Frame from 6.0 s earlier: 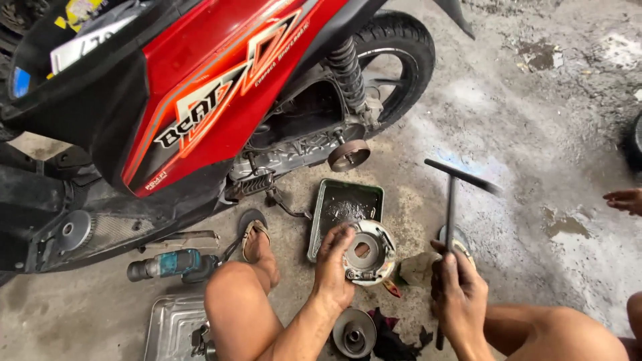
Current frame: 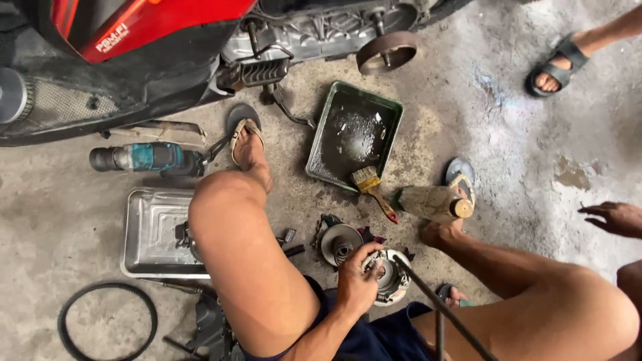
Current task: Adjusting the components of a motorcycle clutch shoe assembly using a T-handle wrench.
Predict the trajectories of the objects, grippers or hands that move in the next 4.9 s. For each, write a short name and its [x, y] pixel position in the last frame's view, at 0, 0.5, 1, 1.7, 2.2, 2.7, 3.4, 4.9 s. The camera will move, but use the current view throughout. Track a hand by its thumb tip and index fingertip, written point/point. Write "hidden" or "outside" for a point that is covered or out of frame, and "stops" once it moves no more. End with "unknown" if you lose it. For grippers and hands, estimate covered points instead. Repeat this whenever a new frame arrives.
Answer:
round metal clutch shoe assembly: [385, 277] [385, 278] [382, 275] [369, 284] [356, 295] [362, 294] [376, 298] [354, 280]
steel T-handle wrench: hidden hidden [482, 304] [455, 234] [401, 259] [398, 256] [437, 270] [433, 312]
left hand: [379, 267]/[382, 248] [379, 267]/[380, 248] [376, 264]/[370, 248] [378, 300]/[350, 267] [349, 297]/[339, 260] [359, 303]/[347, 266] [376, 315]/[363, 276] [329, 259]/[335, 244]

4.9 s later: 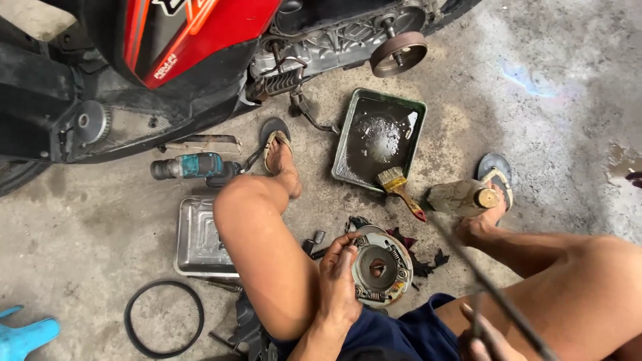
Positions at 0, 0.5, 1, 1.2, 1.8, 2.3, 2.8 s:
round metal clutch shoe assembly: [379, 269] [383, 268] [386, 271] [386, 271] [386, 269] [385, 284] [393, 287]
steel T-handle wrench: [476, 309] [450, 312] [432, 314] [431, 313] [464, 301] [485, 259] [456, 239]
left hand: [353, 250]/[359, 236] [372, 254]/[372, 238] [376, 260]/[378, 245] [376, 258]/[378, 245] [369, 256]/[376, 242] [349, 279]/[386, 243] [405, 335]/[391, 252]

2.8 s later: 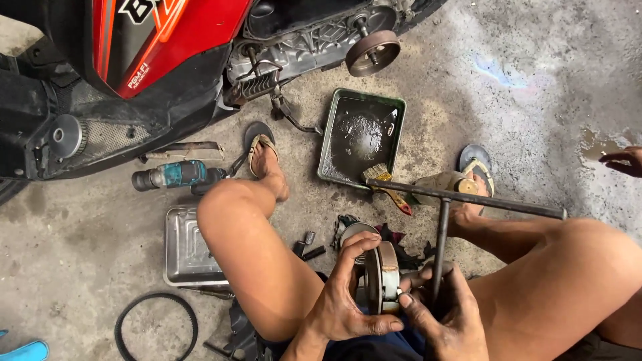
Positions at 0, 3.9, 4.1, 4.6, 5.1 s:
round metal clutch shoe assembly: [383, 279] [338, 288] [347, 289] [379, 304] [380, 306]
steel T-handle wrench: [442, 225] [441, 291] [499, 279] [433, 218] [438, 220]
left hand: [396, 325]/[378, 243] [319, 312]/[330, 240] [334, 317]/[344, 238] [383, 347]/[382, 257] [386, 346]/[385, 258]
right hand: [404, 303]/[422, 281] [453, 330]/[438, 322] [446, 322]/[466, 308] [395, 284]/[415, 268] [397, 286]/[417, 268]

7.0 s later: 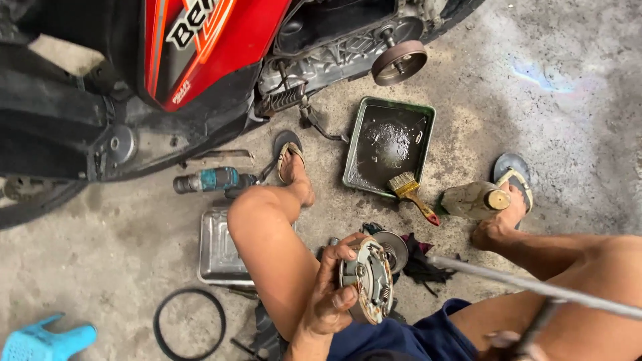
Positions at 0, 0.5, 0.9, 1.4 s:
round metal clutch shoe assembly: [366, 280] [366, 277] [381, 269] [400, 290]
steel T-handle wrench: hidden [452, 306] [519, 257] [468, 236]
left hand: [353, 296]/[353, 258] [345, 288]/[348, 253] [403, 310]/[381, 239] [422, 336]/[399, 265]

